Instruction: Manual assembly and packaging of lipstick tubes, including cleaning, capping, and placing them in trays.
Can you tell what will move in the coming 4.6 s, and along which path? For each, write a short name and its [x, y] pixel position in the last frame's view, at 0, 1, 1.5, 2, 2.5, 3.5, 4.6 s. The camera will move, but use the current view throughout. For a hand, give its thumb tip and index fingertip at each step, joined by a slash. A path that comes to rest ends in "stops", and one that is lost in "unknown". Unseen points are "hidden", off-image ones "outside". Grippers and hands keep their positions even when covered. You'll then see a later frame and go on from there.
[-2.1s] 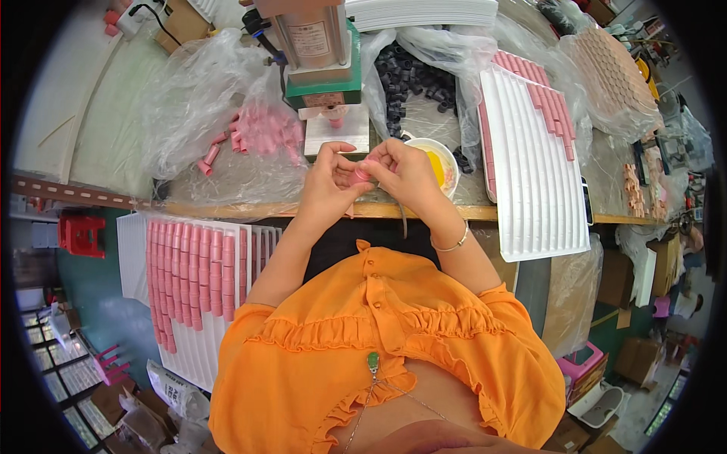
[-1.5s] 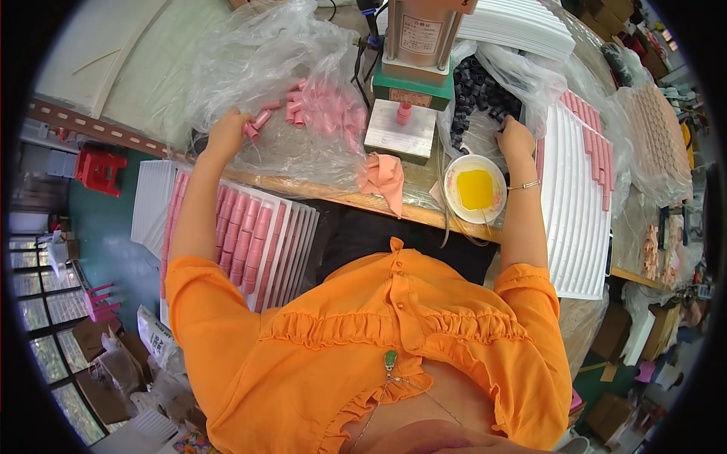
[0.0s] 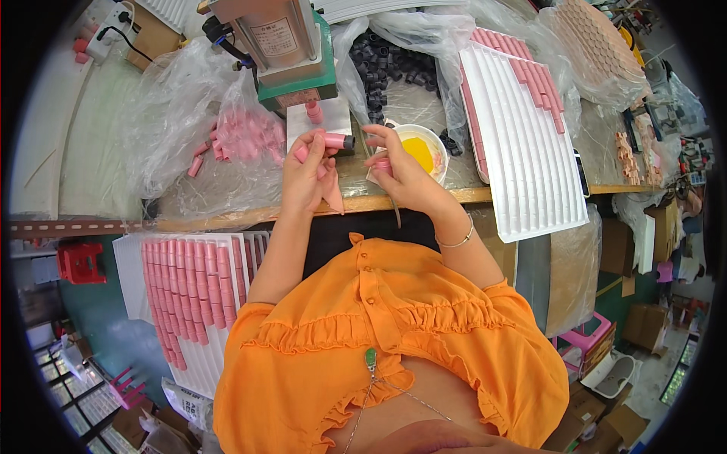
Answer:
pink lipstick tube: [302, 153] [284, 121] [318, 168] [306, 167] [254, 157] [326, 145] [353, 147]
pink lipstick tube: [333, 141] [320, 114] [343, 166] [332, 169] [264, 147] [345, 134] [367, 134]
pink lipstick tube: hidden hidden hidden hidden hidden [360, 148] [378, 138]
black plastic insert: hidden hidden hidden hidden hidden [406, 161] [389, 127]
left hand: [318, 136]/[324, 133] [298, 118]/[287, 112] [345, 179]/[326, 165] [334, 183]/[313, 157] [266, 162]/[257, 142] [353, 165]/[346, 141] [376, 149]/[369, 130]
right hand: [370, 178]/[368, 125] [318, 125]/[325, 111] [350, 163]/[348, 151] [339, 170]/[340, 155] [357, 105]/[370, 103] [410, 166]/[416, 162] [562, 123]/[570, 122]

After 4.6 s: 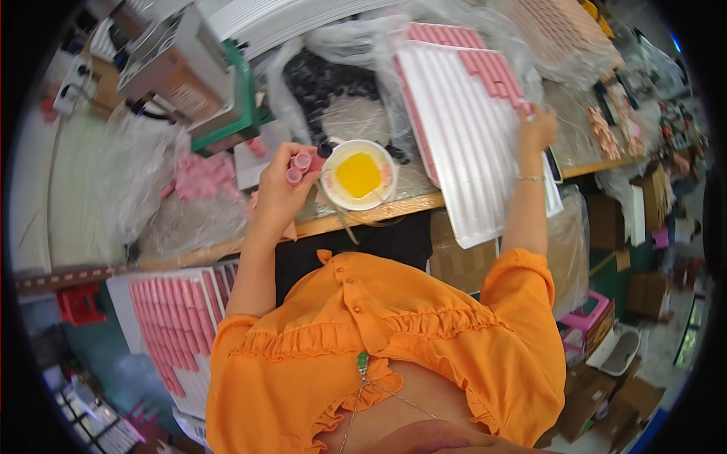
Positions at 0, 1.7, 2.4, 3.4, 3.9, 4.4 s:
pink lipstick tube: [293, 176] [259, 235] [189, 385] hidden hidden hidden
pink lipstick tube: [302, 162] [270, 222] [185, 379] hidden hidden hidden
pink lipstick tube: [316, 162] [281, 207] hidden hidden hidden hidden
pink lipstick tube: hidden hidden hidden hidden [178, 193] [285, 179]
black plastic insert: hidden hidden hidden [347, 98] [348, 175] [334, 170]
left hand: [317, 174]/[305, 157] [276, 223]/[260, 218] [191, 382]/[183, 381] [161, 276]/[157, 270] [183, 196]/[171, 191] [274, 185]/[282, 171]
right hand: [520, 107]/[530, 104] [278, 215]/[277, 198] [334, 109]/[342, 104] [352, 101]/[348, 90] [355, 175]/[357, 168] [341, 179]/[349, 171]

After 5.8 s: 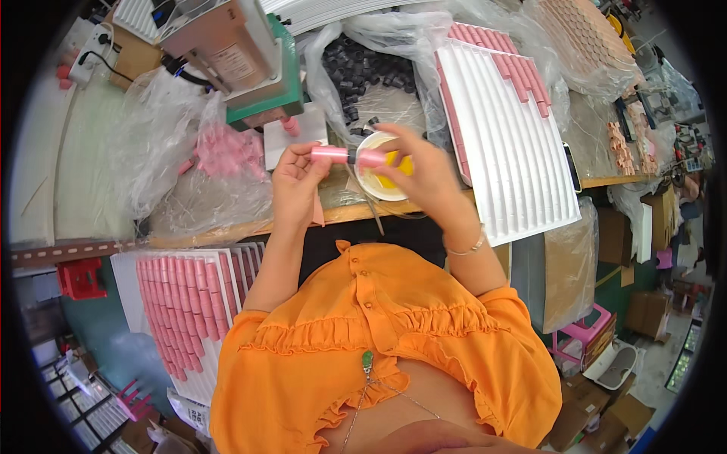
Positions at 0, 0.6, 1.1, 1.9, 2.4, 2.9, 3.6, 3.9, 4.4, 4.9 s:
pink lipstick tube: [329, 154] [302, 122] [318, 182] [188, 162] [190, 167] [290, 163] [324, 159] [313, 158] [318, 191] [267, 133]
pink lipstick tube: hidden hidden hidden hidden hidden [326, 160] [351, 147] [338, 142] [331, 175] [300, 123]
black plastic insert: hidden hidden hidden hidden [381, 153] [381, 149] [362, 137] [355, 135] hidden hidden
pink lipstick cap: [543, 110] [543, 110] [543, 110] [543, 110] [543, 110] [543, 110] [551, 110] [561, 118] [349, 174] hidden
left hand: [323, 159]/[316, 144] [278, 132]/[268, 117] [321, 197]/[305, 164] [191, 168]/[187, 163] [192, 166]/[185, 159] [319, 182]/[326, 158] [354, 160]/[354, 140] [338, 155]/[338, 133] [321, 184]/[323, 167] [283, 136]/[271, 124]
right hand: [385, 164]/[392, 129] [298, 132]/[305, 117] [319, 190]/[322, 176] [380, 118]/[379, 107] [387, 157]/[390, 154] [391, 162]/[396, 155] [538, 101]/[550, 105] [548, 107]/[556, 110] [351, 181]/[344, 161] [298, 136]/[305, 119]

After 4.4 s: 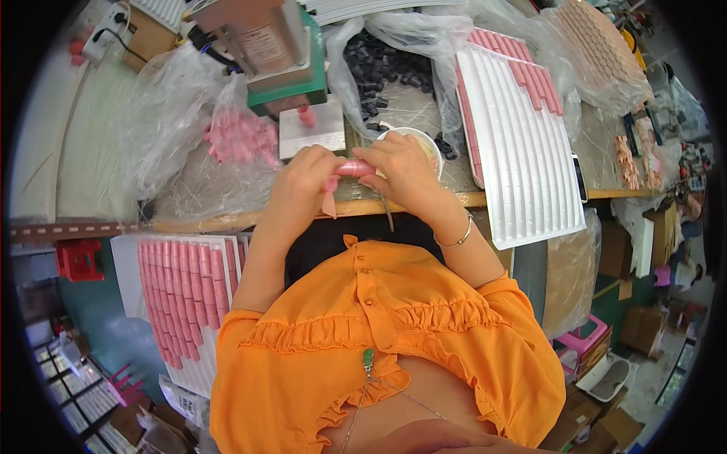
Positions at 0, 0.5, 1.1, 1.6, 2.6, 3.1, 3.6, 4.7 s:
pink lipstick tube: [331, 184] [279, 125] [320, 168] [196, 145] [307, 171] [364, 159] [322, 150] [288, 124]
pink lipstick tube: [344, 168] [313, 116] [338, 162] [201, 138] [322, 163] [380, 154] [337, 143] [297, 118]
pink lipstick tube: hidden hidden hidden hidden [344, 162] [394, 151] [349, 137] [317, 115]
black plastic insert: hidden hidden hidden [390, 89] [396, 156] [405, 145] [360, 133] hidden
pink lipstick cap: hidden hidden hidden hidden [563, 110] [563, 110] [550, 102] hidden
left hand: [333, 177]/[338, 160] [296, 128]/[284, 116] [342, 181]/[322, 166] [206, 147]/[200, 136] [345, 174]/[334, 158] [392, 162]/[385, 148] [346, 148]/[339, 138] [306, 128]/[294, 113]
right hand: [363, 176]/[358, 155] [310, 129]/[318, 112] [335, 166]/[337, 152] [386, 102]/[386, 84] [402, 167]/[404, 161] [441, 134]/[442, 123] [536, 98]/[544, 99] [320, 126]/[328, 111]

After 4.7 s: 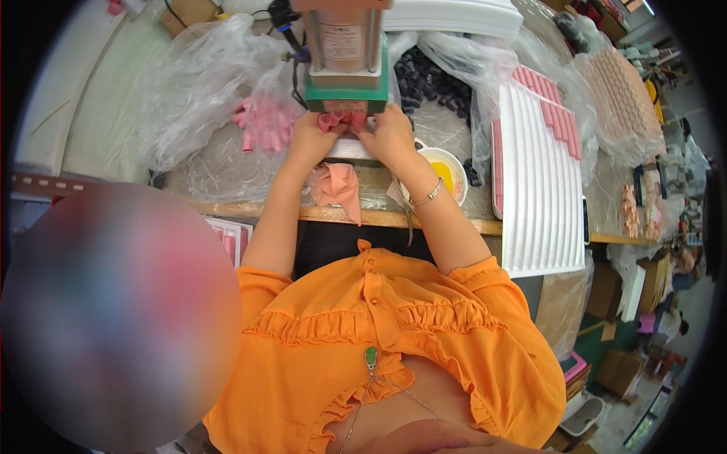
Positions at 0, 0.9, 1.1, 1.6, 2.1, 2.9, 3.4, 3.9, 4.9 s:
pink lipstick tube: [325, 121] [291, 239] [204, 308] [211, 334] hidden hidden hidden hidden hidden
pink lipstick tube: [335, 118] [303, 225] [207, 296] [206, 325] hidden hidden hidden hidden hidden
pink lipstick tube: [357, 119] [313, 211] [208, 285] [201, 317] hidden hidden hidden hidden hidden
pink lipstick tube: hidden hidden hidden hidden hidden [237, 143] [421, 181] [465, 181] [379, 162]
black plastic insert: hidden hidden hidden hidden hidden [428, 178] [451, 187] [481, 180] [401, 163]
left hand: [342, 129]/[333, 112] [302, 230]/[292, 217] [210, 298]/[198, 289] [211, 333]/[198, 325] [200, 330]/[183, 325] [242, 153]/[240, 140] [420, 190]/[426, 174] [468, 193]/[472, 174] [382, 171]/[382, 157]
right hand: [357, 130]/[368, 117] [378, 158]/[379, 146] [441, 94]/[450, 76] [451, 102]/[449, 98] [465, 100]/[466, 97] [432, 186]/[434, 180] [458, 198]/[465, 193] [491, 193]/[497, 184] [416, 180]/[418, 152]

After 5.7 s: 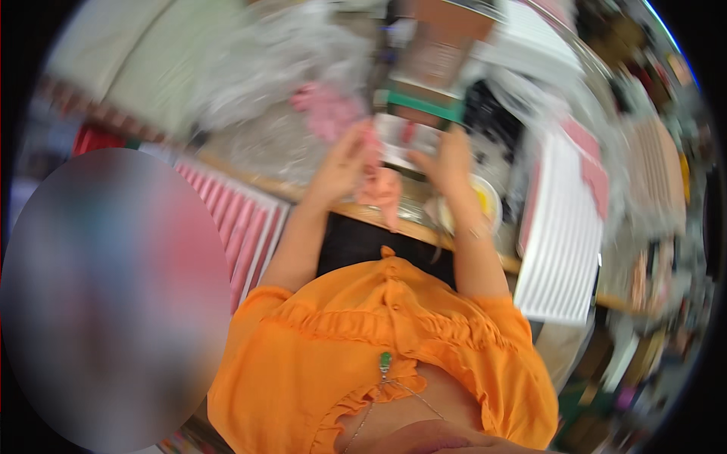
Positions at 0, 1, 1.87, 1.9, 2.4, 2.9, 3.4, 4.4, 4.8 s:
pink lipstick tube: [370, 142] [314, 120] [399, 181] [404, 185] [449, 187] [442, 175] [428, 164] [348, 134] [409, 200]
pink lipstick tube: hidden hidden [421, 184] [427, 188] [470, 188] [459, 176] [453, 164] [406, 136] [438, 203]
black plastic insert: hidden hidden [468, 201] [467, 204] [490, 208] [471, 182] [470, 176] hidden hidden
pink lipstick cap: hidden hidden hidden hidden hidden [602, 198] [574, 199] hidden hidden
left hand: [372, 149]/[369, 123] [318, 128]/[318, 115] [411, 198]/[415, 179] [419, 201]/[423, 183] [469, 186]/[472, 178] [456, 173]/[464, 177] [453, 168]/[448, 154] [373, 137]/[359, 131] [429, 220]/[419, 203]
right hand: [414, 153]/[434, 132] [475, 174]/[475, 177] [475, 204]/[476, 202] [472, 207]/[472, 205] [492, 222]/[498, 219] [595, 189]/[603, 193] [569, 198]/[578, 194] [397, 148]/[417, 128] [431, 209]/[442, 205]

